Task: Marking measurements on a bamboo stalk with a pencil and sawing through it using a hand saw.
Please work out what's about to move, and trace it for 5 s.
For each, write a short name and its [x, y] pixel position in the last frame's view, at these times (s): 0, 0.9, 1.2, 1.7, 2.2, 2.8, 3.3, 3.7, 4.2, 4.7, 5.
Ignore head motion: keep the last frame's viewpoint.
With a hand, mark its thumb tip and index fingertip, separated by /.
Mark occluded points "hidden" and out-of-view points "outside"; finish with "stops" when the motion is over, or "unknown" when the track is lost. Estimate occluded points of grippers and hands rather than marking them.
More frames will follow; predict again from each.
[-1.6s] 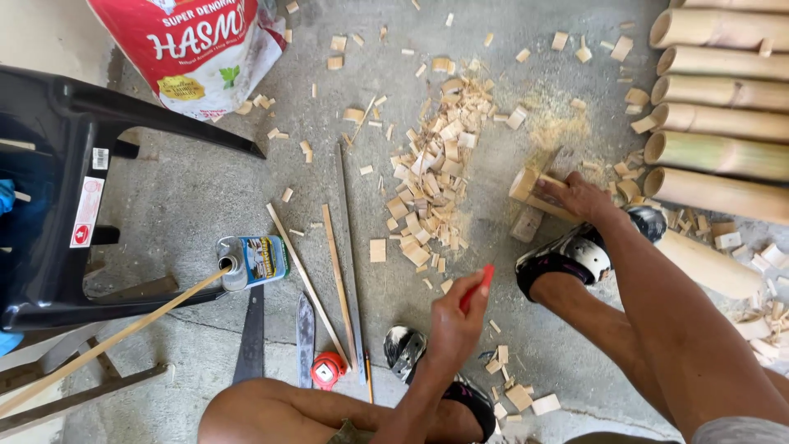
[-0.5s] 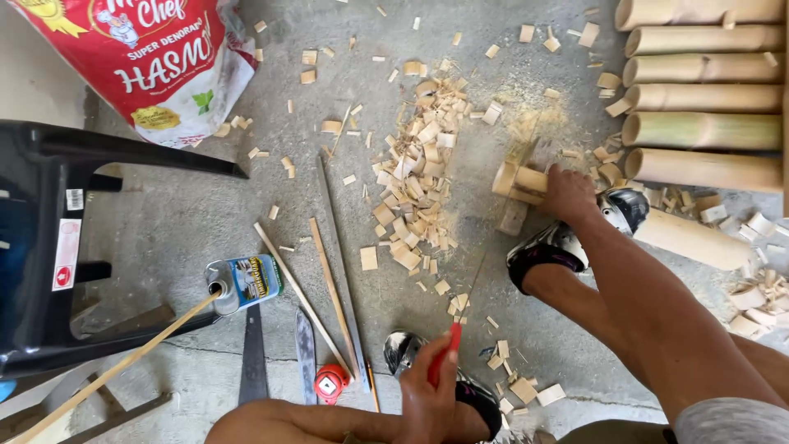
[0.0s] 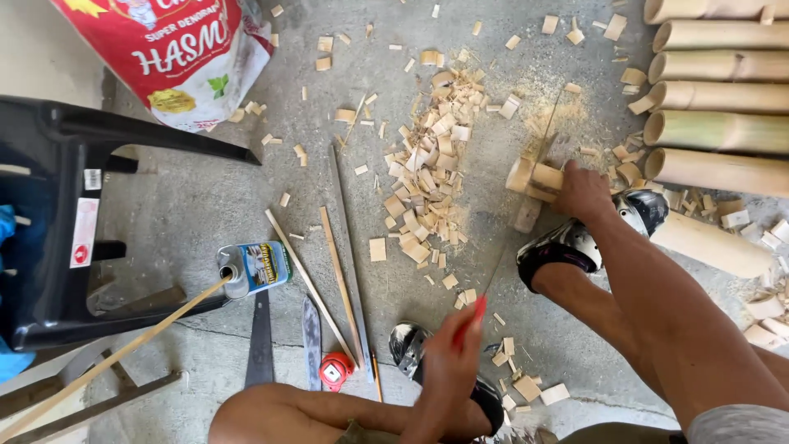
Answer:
hand saw with red handle: [508, 232] [496, 257] [505, 233] [493, 269] [486, 274] [518, 201] [519, 205] [523, 190] [517, 198] [518, 210] [513, 212]
slotted bamboo stalk: [636, 220] [637, 218] [635, 223] [639, 224] [636, 223] [639, 219] [636, 236] [634, 227] [633, 225] [637, 230] [638, 216]
left hand: [479, 318]/[475, 301] [467, 334]/[464, 316] [470, 324]/[468, 308] [462, 352]/[458, 334] [455, 356]/[453, 337] [480, 297]/[480, 286] [484, 280]/[480, 268] [494, 265]/[490, 252] [487, 285]/[483, 273] [484, 299]/[479, 282] [477, 317]/[474, 302]

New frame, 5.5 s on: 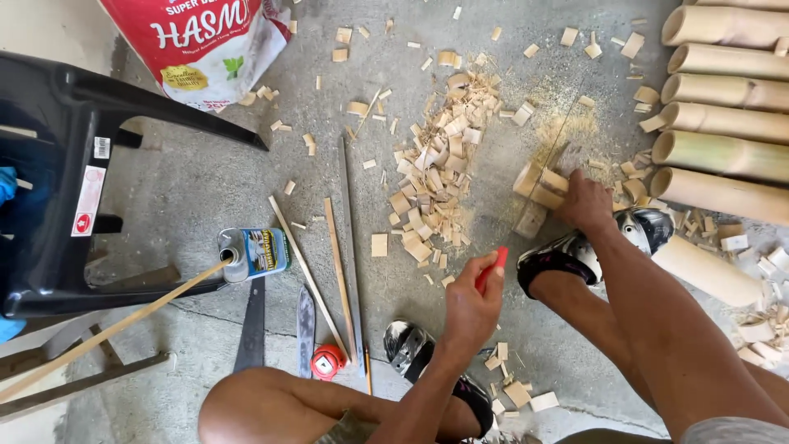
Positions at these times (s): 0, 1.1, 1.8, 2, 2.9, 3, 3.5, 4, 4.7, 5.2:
hand saw with red handle: [533, 192] [533, 197] [516, 237] [530, 204] [519, 239] [498, 266] [503, 257] [523, 218] [532, 213] [452, 227]
slotted bamboo stalk: [636, 234] [635, 239] [640, 237] [637, 233] [633, 251] [633, 238] [632, 238] [637, 238] [636, 254] [632, 244]
left hand: [498, 274]/[493, 261] [501, 272]/[496, 257] [480, 322]/[476, 305] [489, 299]/[485, 285] [482, 323]/[477, 308] [465, 355]/[461, 337] [472, 347]/[468, 329] [483, 315]/[479, 299] [500, 289]/[493, 272] [417, 343]/[411, 321]
right hand: [555, 218]/[574, 186] [554, 215]/[571, 188] [554, 218]/[573, 184] [555, 215]/[573, 185] [555, 222]/[572, 191] [553, 221]/[571, 188] [553, 219]/[572, 187] [554, 220]/[572, 188] [556, 211]/[575, 183] [547, 180]/[552, 169]

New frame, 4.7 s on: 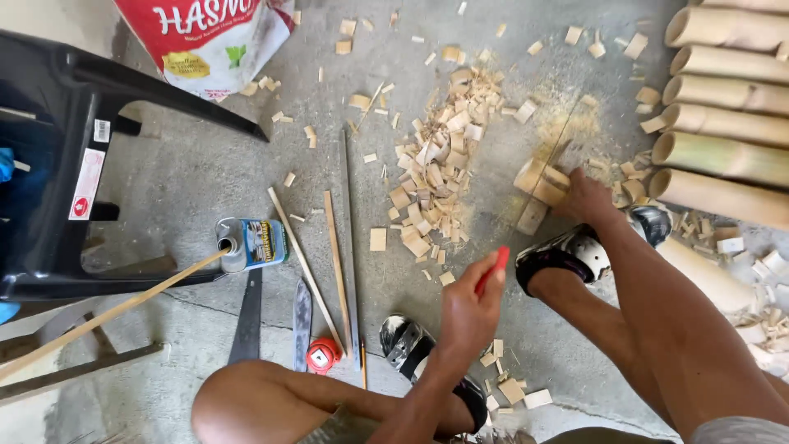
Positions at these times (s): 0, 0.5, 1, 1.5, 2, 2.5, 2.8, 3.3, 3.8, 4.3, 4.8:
hand saw with red handle: [534, 190] [452, 204] [496, 225] [508, 224] [498, 203] [504, 219] [507, 224] [506, 239] [503, 262] [510, 250] [522, 215]
slotted bamboo stalk: [634, 237] [632, 227] [641, 227] [644, 223] [650, 220] [649, 215] [651, 216] [654, 219] [653, 219] [649, 213] [648, 208]
left hand: [499, 266]/[493, 249] [415, 318]/[409, 297] [444, 329]/[440, 307] [458, 317]/[454, 297] [445, 308]/[442, 285] [451, 316]/[449, 295] [457, 316]/[455, 297] [453, 329]/[452, 313] [461, 357]/[457, 336] [470, 339]/[468, 323] [480, 313]/[478, 298]
right hand: [556, 194]/[576, 166] [549, 161]/[554, 151] [561, 209]/[587, 163] [566, 202]/[585, 164] [579, 195]/[590, 168] [581, 190]/[587, 168] [577, 188]/[587, 166] [572, 195]/[584, 169] [564, 197]/[583, 166] [562, 193]/[581, 163] [560, 192]/[577, 157]

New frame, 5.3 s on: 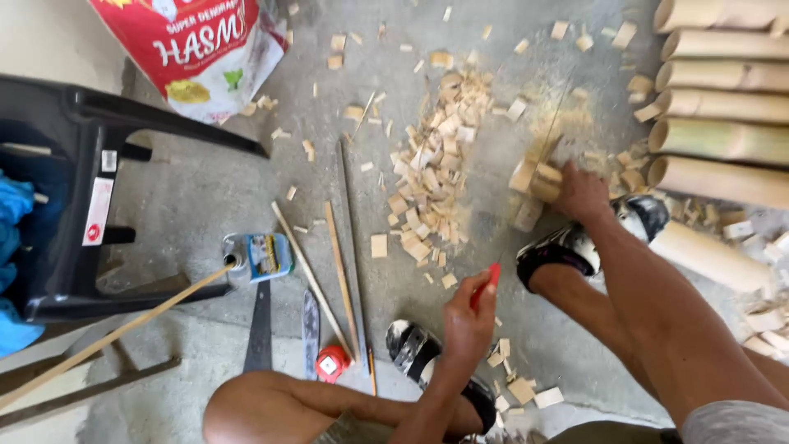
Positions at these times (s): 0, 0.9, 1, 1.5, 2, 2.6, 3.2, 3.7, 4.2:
hand saw with red handle: [523, 205] [454, 242] [450, 261] [436, 274] [443, 263] [443, 266] [425, 281] [421, 275] [456, 255]
slotted bamboo stalk: [636, 227] [620, 242] [620, 242] [620, 242] [641, 210] outside outside [627, 217] [620, 223]
left hand: [490, 292]/[489, 280] [424, 354]/[423, 332] [418, 359]/[419, 341] [413, 365]/[412, 346] [418, 355]/[411, 339] [419, 355]/[413, 340] [415, 365]/[405, 344] [409, 375]/[391, 346] [434, 367]/[413, 333]
right hand: [554, 204]/[569, 168] [600, 160]/[601, 149] [622, 147]/[628, 138] [626, 213]/[638, 220] [692, 206]/[661, 219] outside [757, 133]/outside [586, 187]/[606, 124] [558, 214]/[566, 178]

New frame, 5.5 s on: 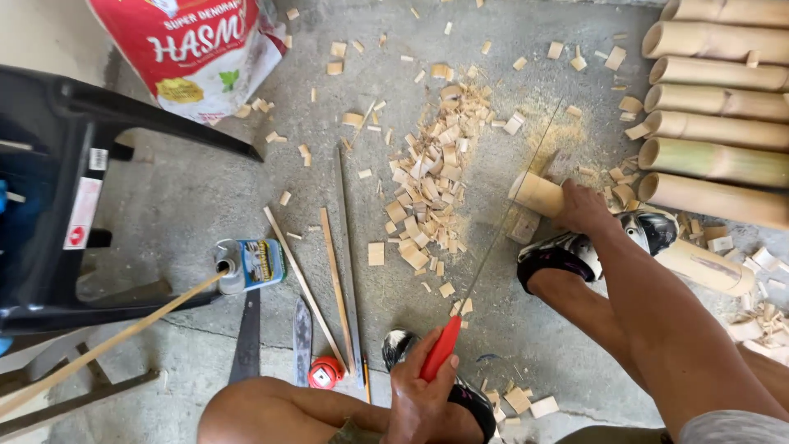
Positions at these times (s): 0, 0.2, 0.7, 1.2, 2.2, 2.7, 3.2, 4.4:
hand saw with red handle: [491, 249] [497, 241] [505, 247] [505, 246] [488, 272] [495, 266] [508, 249] [500, 262]
left hand: [454, 356]/[437, 327] [460, 347]/[443, 318] [462, 348]/[448, 321] [461, 344]/[449, 318] [443, 369]/[436, 343] [450, 360]/[444, 336] [464, 341]/[459, 317] [462, 350]/[456, 326]
right hand: [554, 222]/[570, 192] [554, 219]/[569, 187] [540, 189]/[565, 185] [538, 187]/[563, 184] [536, 187]/[562, 185] [536, 190]/[561, 189] [537, 188]/[561, 188] [550, 220]/[568, 191]

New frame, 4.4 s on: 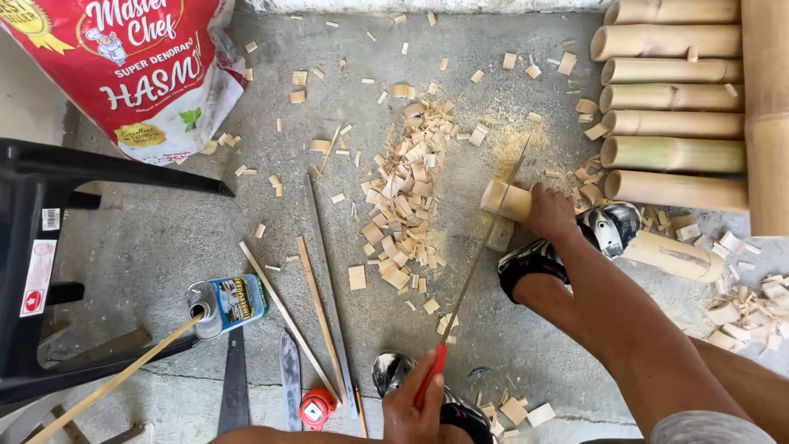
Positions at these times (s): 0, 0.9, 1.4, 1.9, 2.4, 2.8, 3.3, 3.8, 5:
hand saw with red handle: [471, 274] [474, 263] [473, 265] [474, 264] [481, 253] [490, 224] [490, 220] [490, 220] [491, 207]
left hand: [440, 367]/[433, 342] [444, 355]/[438, 331] [441, 356]/[434, 331] [443, 361]/[438, 337] [447, 346]/[442, 323] [456, 316]/[450, 294] [460, 311]/[452, 290] [455, 315]/[449, 294] [468, 284]/[462, 265]

